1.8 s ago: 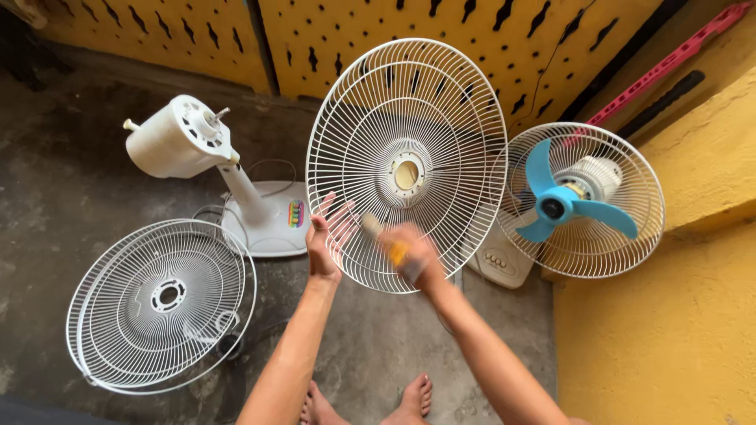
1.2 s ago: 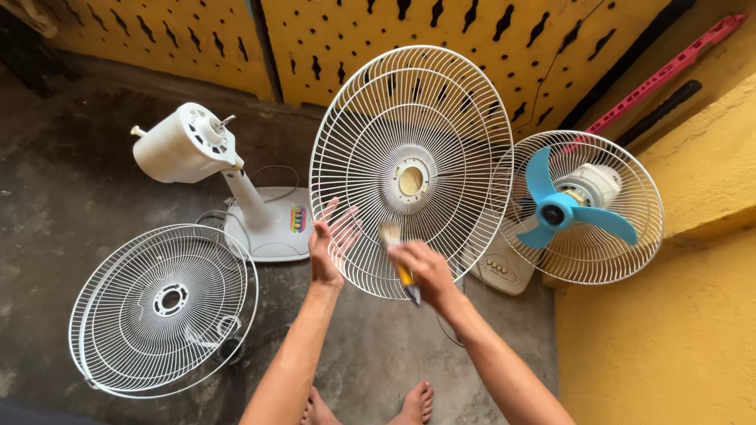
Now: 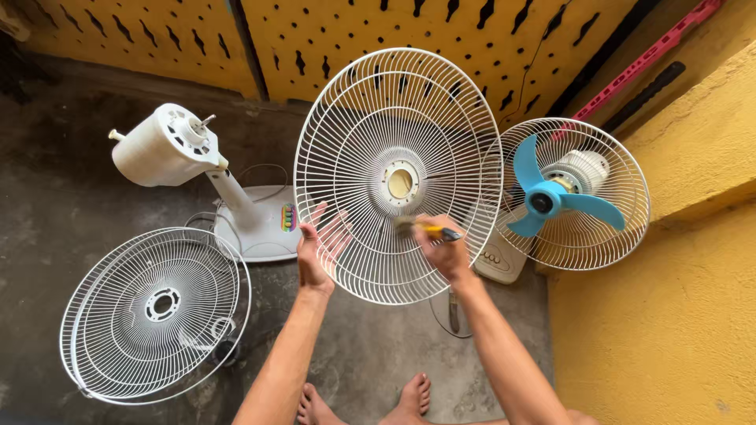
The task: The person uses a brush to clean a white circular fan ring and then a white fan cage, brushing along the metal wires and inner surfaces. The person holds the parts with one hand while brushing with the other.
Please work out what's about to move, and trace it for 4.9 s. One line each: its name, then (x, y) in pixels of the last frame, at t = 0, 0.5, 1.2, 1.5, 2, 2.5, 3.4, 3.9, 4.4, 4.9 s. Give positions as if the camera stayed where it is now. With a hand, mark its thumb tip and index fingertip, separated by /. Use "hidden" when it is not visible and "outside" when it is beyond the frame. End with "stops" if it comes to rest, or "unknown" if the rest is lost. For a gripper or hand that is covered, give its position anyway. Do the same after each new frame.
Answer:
white wire fan cage: (399, 179) (398, 185) (384, 192) (394, 186) (399, 188) (398, 199) stops
yellow-handled paintbrush: (428, 229) (422, 242) (424, 234) (458, 199) (453, 197) (433, 214) (439, 213) (427, 211) (420, 224) (436, 197)
right hand: (413, 234)/(417, 224) (415, 247)/(408, 231) (411, 243)/(403, 229) (439, 195)/(444, 187) (437, 193)/(439, 184) (423, 219)/(426, 216) (420, 209)/(420, 196) (414, 219)/(409, 201) (408, 233)/(402, 227) (418, 200)/(419, 195)

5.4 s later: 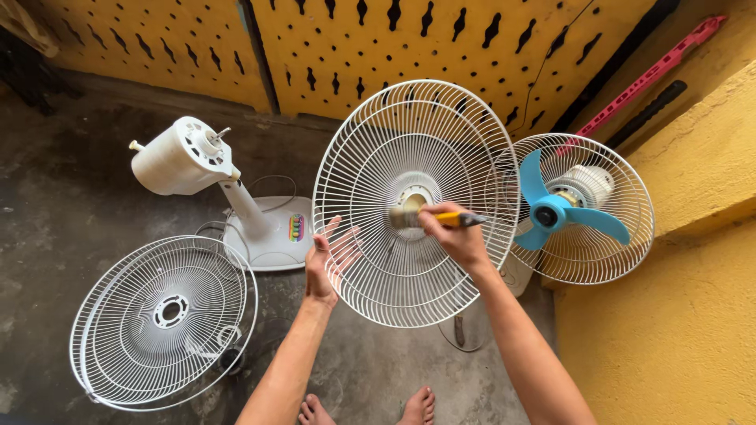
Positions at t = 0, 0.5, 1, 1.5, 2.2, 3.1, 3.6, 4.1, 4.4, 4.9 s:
white wire fan cage: (415, 204) (415, 204) (411, 206) (404, 204) (418, 206) (408, 199) (405, 200) (390, 195) (382, 199) (380, 200)
yellow-handled paintbrush: (437, 218) (431, 239) (458, 245) (427, 264) (426, 245) (427, 277) (418, 288) (428, 287) (476, 243) (469, 246)
left hand: (314, 234)/(336, 218) (319, 236)/(338, 222) (325, 234)/(338, 219) (315, 232)/(333, 219) (326, 235)/(343, 220) (316, 237)/(333, 220) (316, 234)/(331, 218) (296, 229)/(317, 215) (283, 230)/(307, 218) (276, 232)/(304, 219)
right hand: (430, 218)/(430, 211) (418, 238)/(418, 233) (438, 243)/(440, 239) (413, 266)/(412, 258) (405, 251)/(405, 240) (415, 276)/(417, 272) (415, 282)/(416, 281) (424, 289)/(422, 280) (464, 250)/(461, 235) (466, 239)/(468, 226)

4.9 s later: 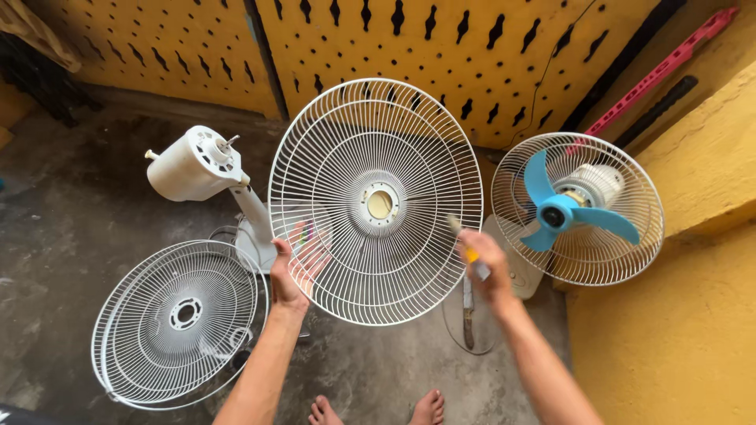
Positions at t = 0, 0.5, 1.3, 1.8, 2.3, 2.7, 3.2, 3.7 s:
white wire fan cage: (378, 203) (384, 210) (392, 212) (389, 214) (399, 217) (390, 204) (377, 192) (361, 189)
yellow-handled paintbrush: (468, 248) (445, 261) (417, 281) (417, 269) (435, 257) (481, 264) (456, 272) (457, 258)
left hand: (274, 236)/(303, 223) (285, 242)/(310, 226) (296, 241)/(319, 227) (298, 246)/(319, 232) (310, 242)/(330, 229) (289, 230)/(319, 221) (305, 240)/(307, 222) (279, 247)/(292, 226)
right hand: (466, 240)/(467, 228) (436, 261)/(434, 250) (409, 287)/(403, 270) (403, 280)/(405, 267) (434, 261)/(428, 246) (487, 263)/(482, 255) (460, 265)/(454, 254) (439, 264)/(447, 250)

